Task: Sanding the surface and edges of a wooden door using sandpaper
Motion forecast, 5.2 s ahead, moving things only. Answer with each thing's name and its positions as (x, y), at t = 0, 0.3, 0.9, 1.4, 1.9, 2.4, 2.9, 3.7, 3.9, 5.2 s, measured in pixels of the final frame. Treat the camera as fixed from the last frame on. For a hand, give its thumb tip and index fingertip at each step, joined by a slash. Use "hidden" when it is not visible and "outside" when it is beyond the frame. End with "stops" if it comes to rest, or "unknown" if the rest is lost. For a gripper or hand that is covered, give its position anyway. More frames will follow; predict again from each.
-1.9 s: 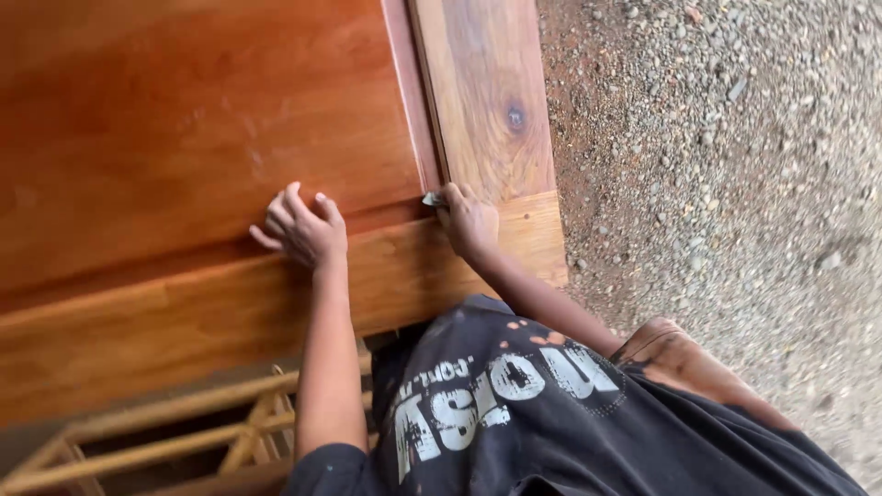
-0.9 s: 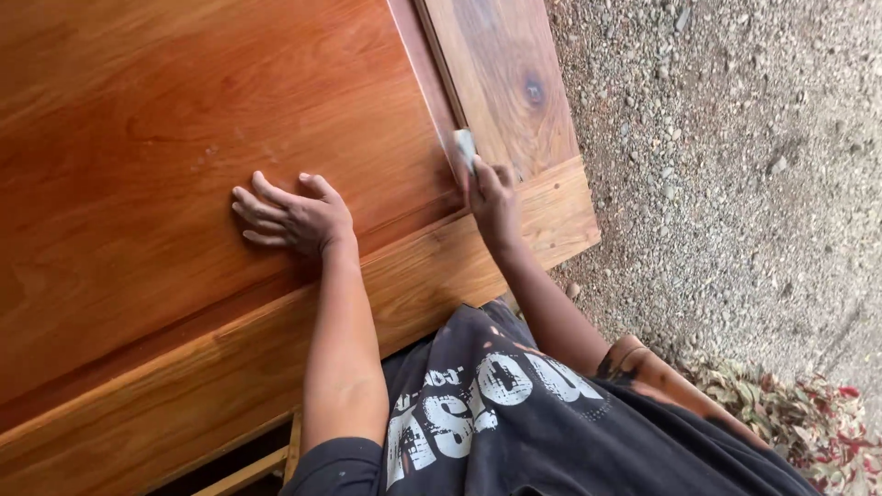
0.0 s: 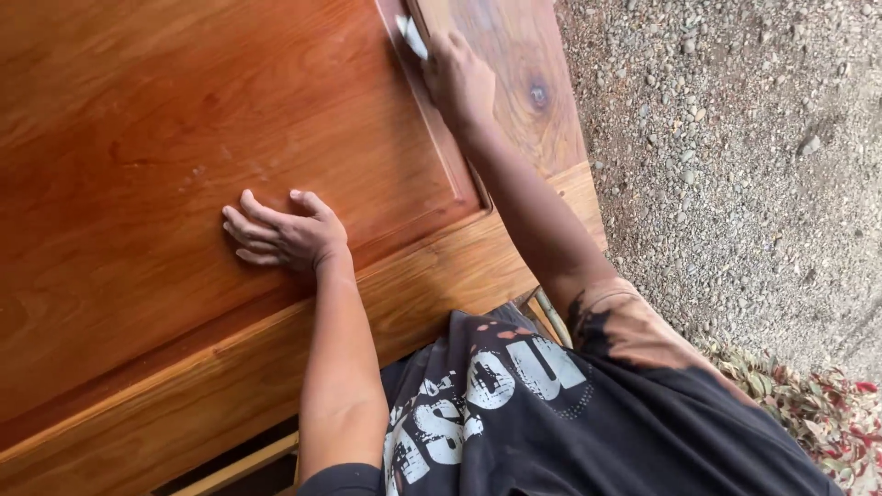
folded piece of sandpaper: (412, 37) (477, 180) (388, 268) (391, 271) (419, 253) (435, 244) (360, 258) (329, 281) (424, 235) (364, 247)
left hand: (293, 194)/(245, 195) (296, 198)/(246, 198) (271, 284)/(235, 284) (246, 400)/(234, 423) (248, 393)/(234, 420) stops
right hand: (429, 65)/(440, 66) (479, 191)/(486, 184) (398, 254)/(400, 255) (419, 260)/(390, 265) (447, 246)/(416, 253) (459, 233)/(433, 241) (375, 244)/(378, 243) (346, 260)/(342, 262) (426, 219)/(425, 222) (375, 247)/(379, 236)

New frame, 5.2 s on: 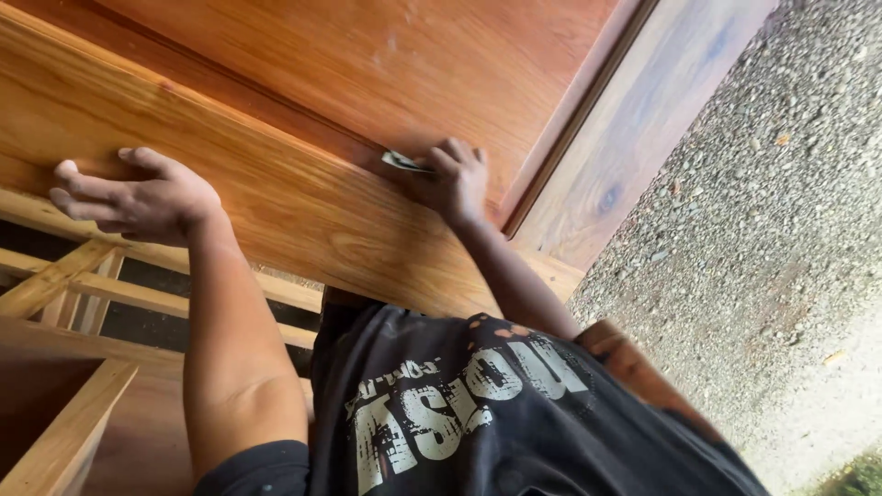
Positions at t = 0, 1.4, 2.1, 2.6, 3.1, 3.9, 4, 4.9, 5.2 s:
folded piece of sandpaper: (405, 163) (364, 146) (344, 130) (357, 147) (443, 177) (394, 177) (447, 195) (541, 220) (509, 214)
right hand: (412, 172)/(427, 168) (381, 150)/(390, 151) (358, 138)/(382, 142) (365, 158)/(382, 154) (444, 184)/(454, 182) (429, 196)/(419, 181) (468, 204)/(464, 196) (551, 225)/(546, 228) (505, 220)/(521, 223)

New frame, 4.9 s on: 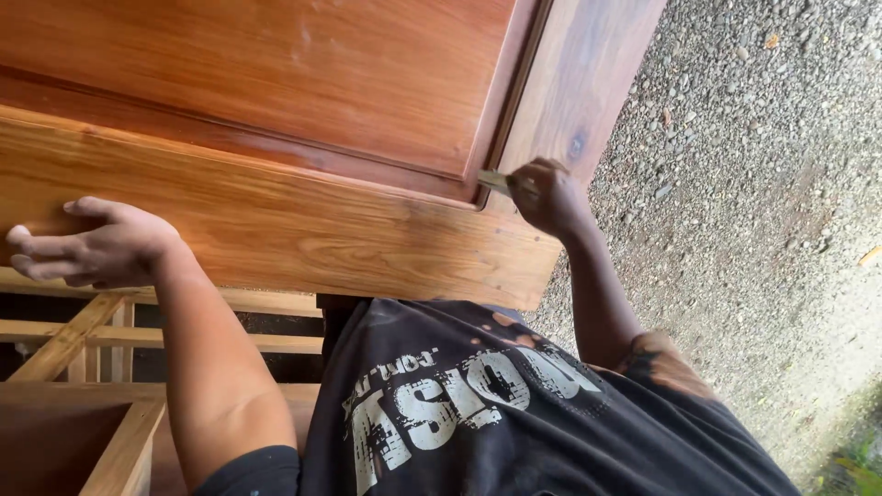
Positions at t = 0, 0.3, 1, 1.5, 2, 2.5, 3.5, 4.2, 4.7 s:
folded piece of sandpaper: (496, 182) (466, 183) (471, 180) (456, 181) (468, 192) (435, 191) (518, 172) (465, 185) (445, 183)
left hand: (67, 211)/(14, 231) (63, 211)/(12, 231) (62, 213)/(21, 244) (51, 207)/(34, 239) (63, 208)/(21, 234) (60, 213)/(37, 242) (61, 212)/(19, 237) (63, 216)/(16, 236) (61, 216)/(15, 246)
right hand: (506, 185)/(504, 189) (464, 190)/(480, 190) (470, 180)/(487, 180) (457, 189)/(471, 185) (479, 183)/(479, 189) (436, 190)/(441, 189) (472, 200)/(473, 201) (462, 180)/(460, 182) (435, 178)/(448, 180)

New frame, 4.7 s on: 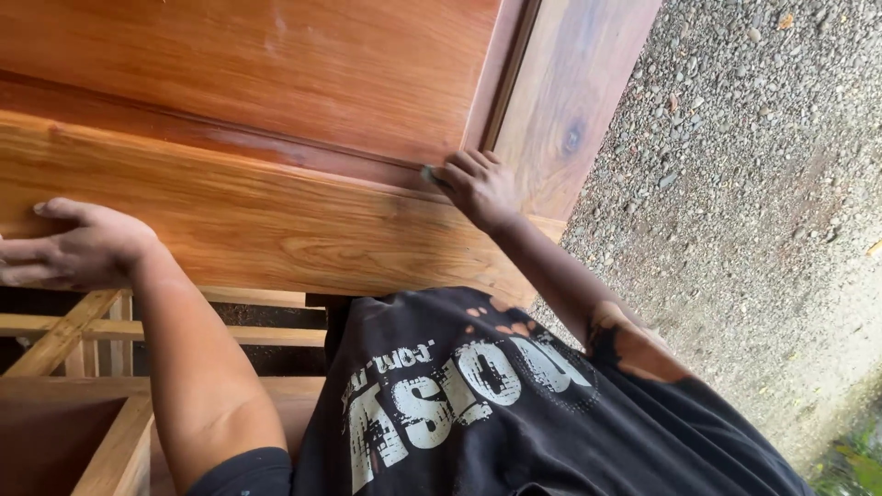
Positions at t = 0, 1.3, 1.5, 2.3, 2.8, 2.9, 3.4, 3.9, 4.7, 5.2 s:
folded piece of sandpaper: (433, 176) (36, 123) (182, 152) (178, 127) (257, 144) (278, 135) (285, 147) (314, 154) (294, 165) (251, 159)
left hand: (31, 209)/outside (85, 191)/(56, 144) (164, 161)/(164, 143) (144, 109)/(152, 97) (227, 113)/(236, 125) (254, 125)/(266, 123) (260, 167)/(266, 131) (279, 137)/(287, 145) (269, 215)/(295, 165) (280, 198)/(294, 155)
right hand: (423, 171)/(436, 173) (143, 179)/(109, 129) (307, 179)/(324, 142) (328, 221)/(366, 224) stops

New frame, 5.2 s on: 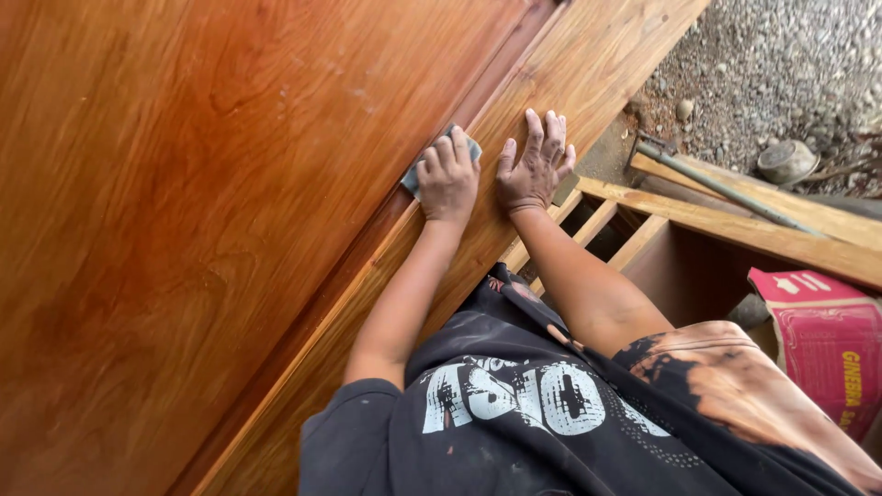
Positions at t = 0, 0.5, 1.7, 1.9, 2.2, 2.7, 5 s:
folded piece of sandpaper: (441, 163) (409, 189) (322, 311) (393, 217) (438, 141) (415, 209) (459, 124)
left hand: (477, 158)/(451, 132) (428, 172)/(434, 169) (340, 294)/(348, 279) (394, 215)/(378, 207) (364, 234)/(327, 233) (276, 450)/(282, 479) (294, 443)/(308, 436)
right hand: (507, 141)/(528, 111) (508, 141)/(529, 109) (491, 179)/(486, 152) (462, 197)/(444, 126) (422, 151)/(405, 140) (430, 220)/(414, 220) (457, 120)/(450, 104)

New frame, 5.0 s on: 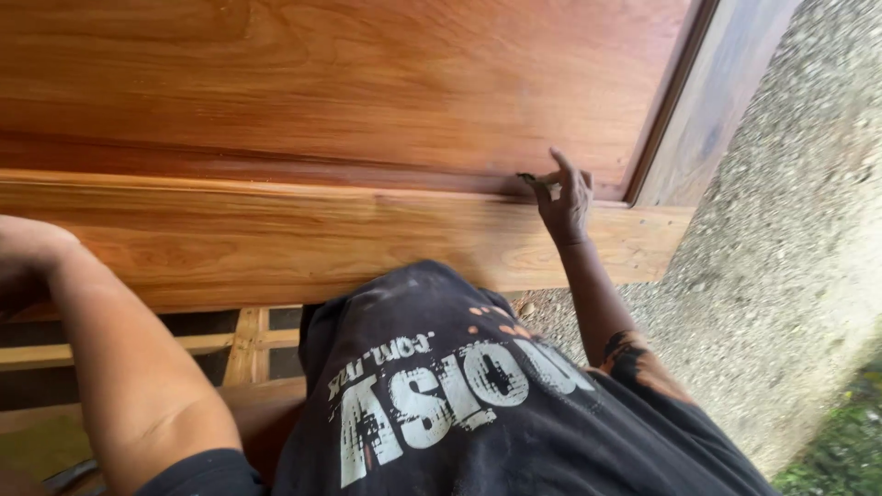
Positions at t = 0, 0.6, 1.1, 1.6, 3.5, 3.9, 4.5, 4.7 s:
folded piece of sandpaper: (529, 180) (387, 172) (281, 158) (342, 165) (432, 180) (507, 198) (557, 205) (600, 212)
right hand: (529, 176)/(544, 164) (386, 172)/(381, 166) (298, 157)/(287, 151) (337, 162)/(333, 159) (433, 182)/(442, 179) (495, 191)/(497, 192) (551, 201)/(550, 197) (600, 203)/(593, 201)

